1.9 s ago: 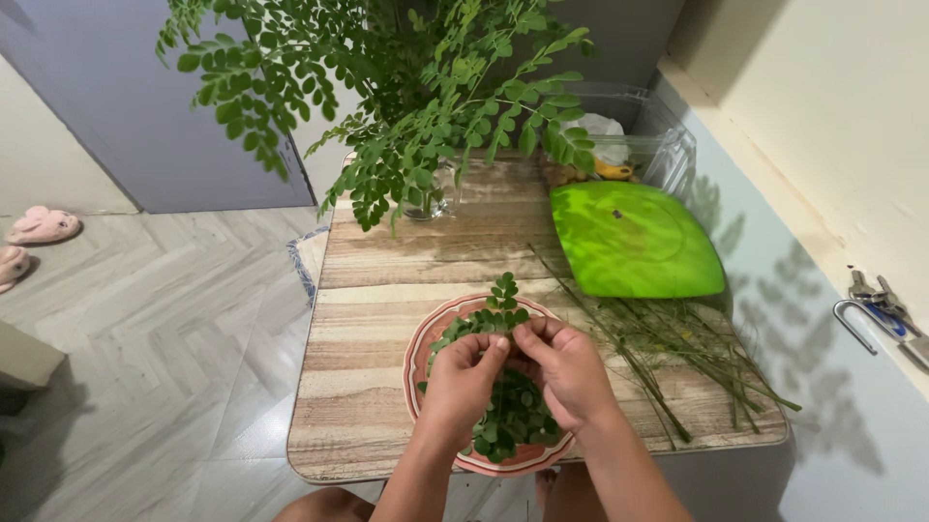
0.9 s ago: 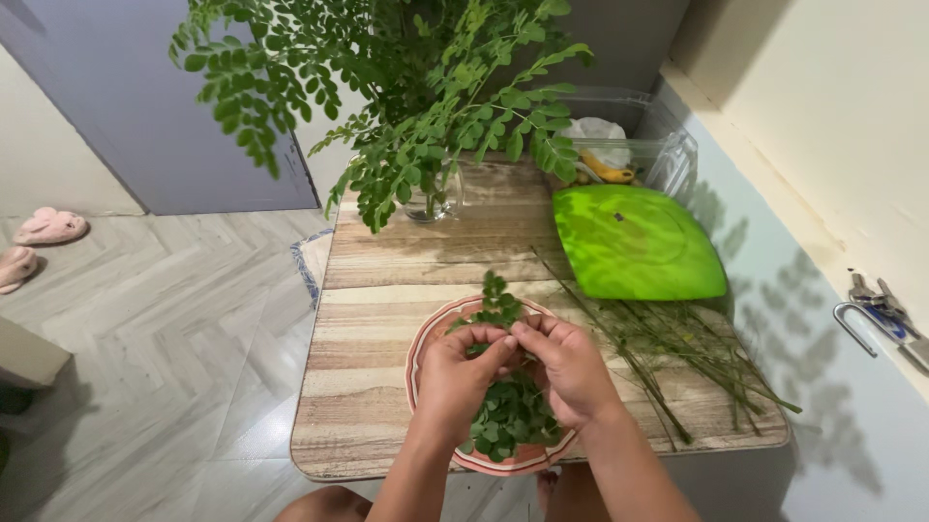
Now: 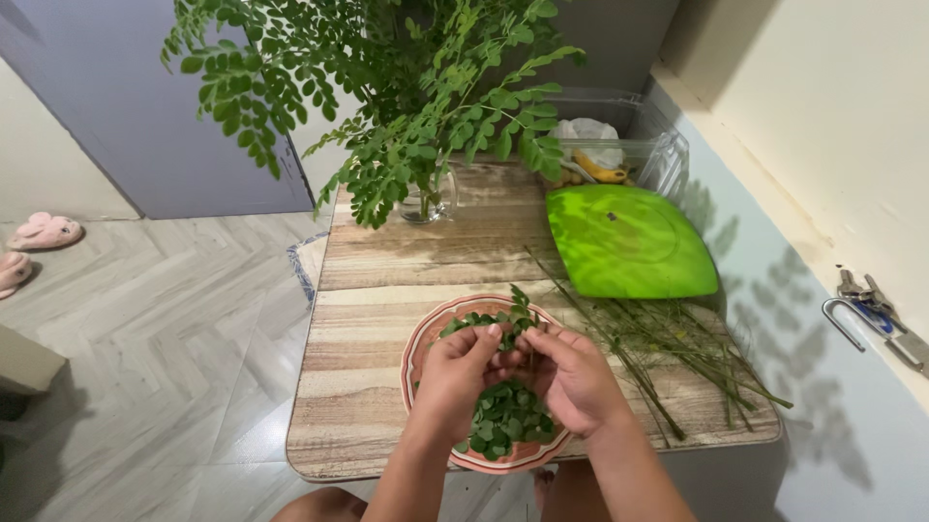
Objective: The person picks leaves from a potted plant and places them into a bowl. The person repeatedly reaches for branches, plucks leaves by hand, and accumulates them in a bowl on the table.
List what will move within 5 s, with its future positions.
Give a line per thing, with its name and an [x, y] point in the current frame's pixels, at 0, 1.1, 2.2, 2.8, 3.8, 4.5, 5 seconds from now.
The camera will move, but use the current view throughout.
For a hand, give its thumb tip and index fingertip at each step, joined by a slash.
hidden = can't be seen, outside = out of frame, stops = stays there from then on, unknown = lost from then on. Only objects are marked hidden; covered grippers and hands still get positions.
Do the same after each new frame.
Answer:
small moringa sprig: [515, 319] [506, 324] [497, 319] [495, 306] [493, 305] [504, 301] [509, 306]
left hand: [497, 329]/[510, 334] [502, 337]/[509, 344] [498, 334]/[508, 342] [491, 311]/[499, 316] [493, 299]/[495, 304] [476, 295]/[492, 298] [502, 319]/[506, 316]
right hand: [535, 333]/[521, 336] [531, 328]/[522, 337] [522, 328]/[513, 332] [503, 340]/[499, 320] [509, 313]/[509, 315] [517, 310]/[518, 314] [524, 313]/[521, 317]

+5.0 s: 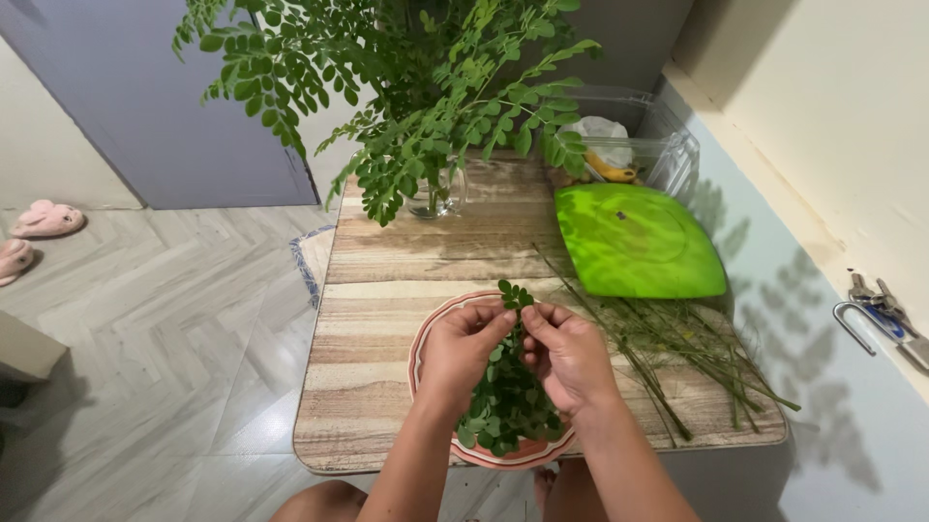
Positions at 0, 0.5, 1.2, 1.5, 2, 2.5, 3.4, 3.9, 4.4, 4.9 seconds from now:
small moringa sprig: [515, 303] [514, 306] [516, 308] [521, 310] [522, 314] [529, 318] [529, 322] stops
right hand: [530, 310]/[527, 314] [534, 313]/[526, 314] [532, 320]/[529, 320] [534, 317]/[528, 318] [531, 318]/[528, 327] [535, 323]/[535, 328] [537, 326]/[533, 328] [524, 336]/[519, 339] [520, 345]/[522, 356] [517, 351]/[510, 356]

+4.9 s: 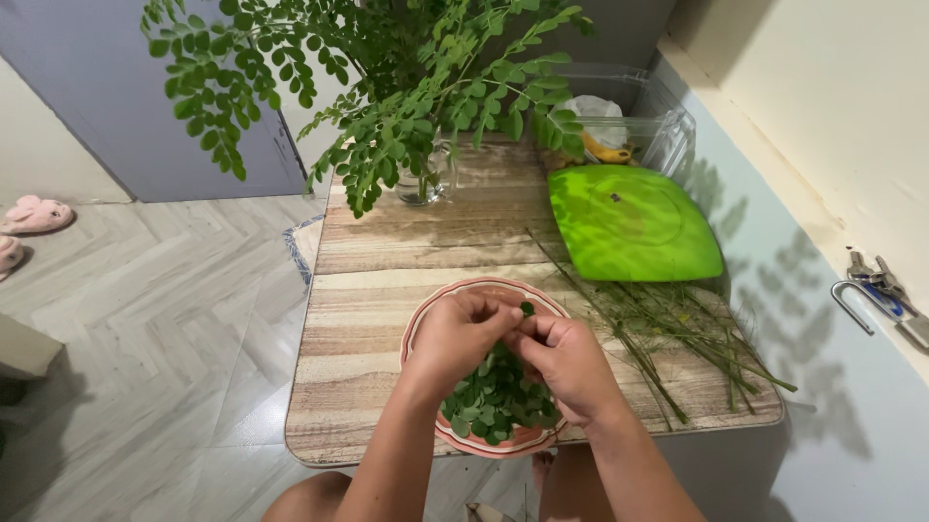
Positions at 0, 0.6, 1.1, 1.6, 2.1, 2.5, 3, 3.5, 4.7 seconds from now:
small moringa sprig: [524, 313] [588, 292] hidden hidden hidden hidden hidden hidden hidden
leafy moringa frond: hidden hidden hidden hidden [507, 185] [501, 173] [499, 175] [512, 202] [468, 266]
left hand: [516, 311]/[517, 312] [493, 310]/[495, 307] [471, 297]/[477, 286] [428, 253]/[430, 244] [408, 163]/[415, 162] [438, 91]/[436, 93] [444, 86]/[430, 104] [446, 106]/[437, 103] [514, 319]/[523, 325]
right hand: [512, 337]/[505, 342] [598, 290]/[589, 289] [584, 247]/[591, 229] [444, 120]/[448, 103] [481, 91]/[486, 83] [468, 91]/[473, 85] [466, 98]/[466, 91] [498, 128]/[491, 131] [527, 340]/[530, 336]

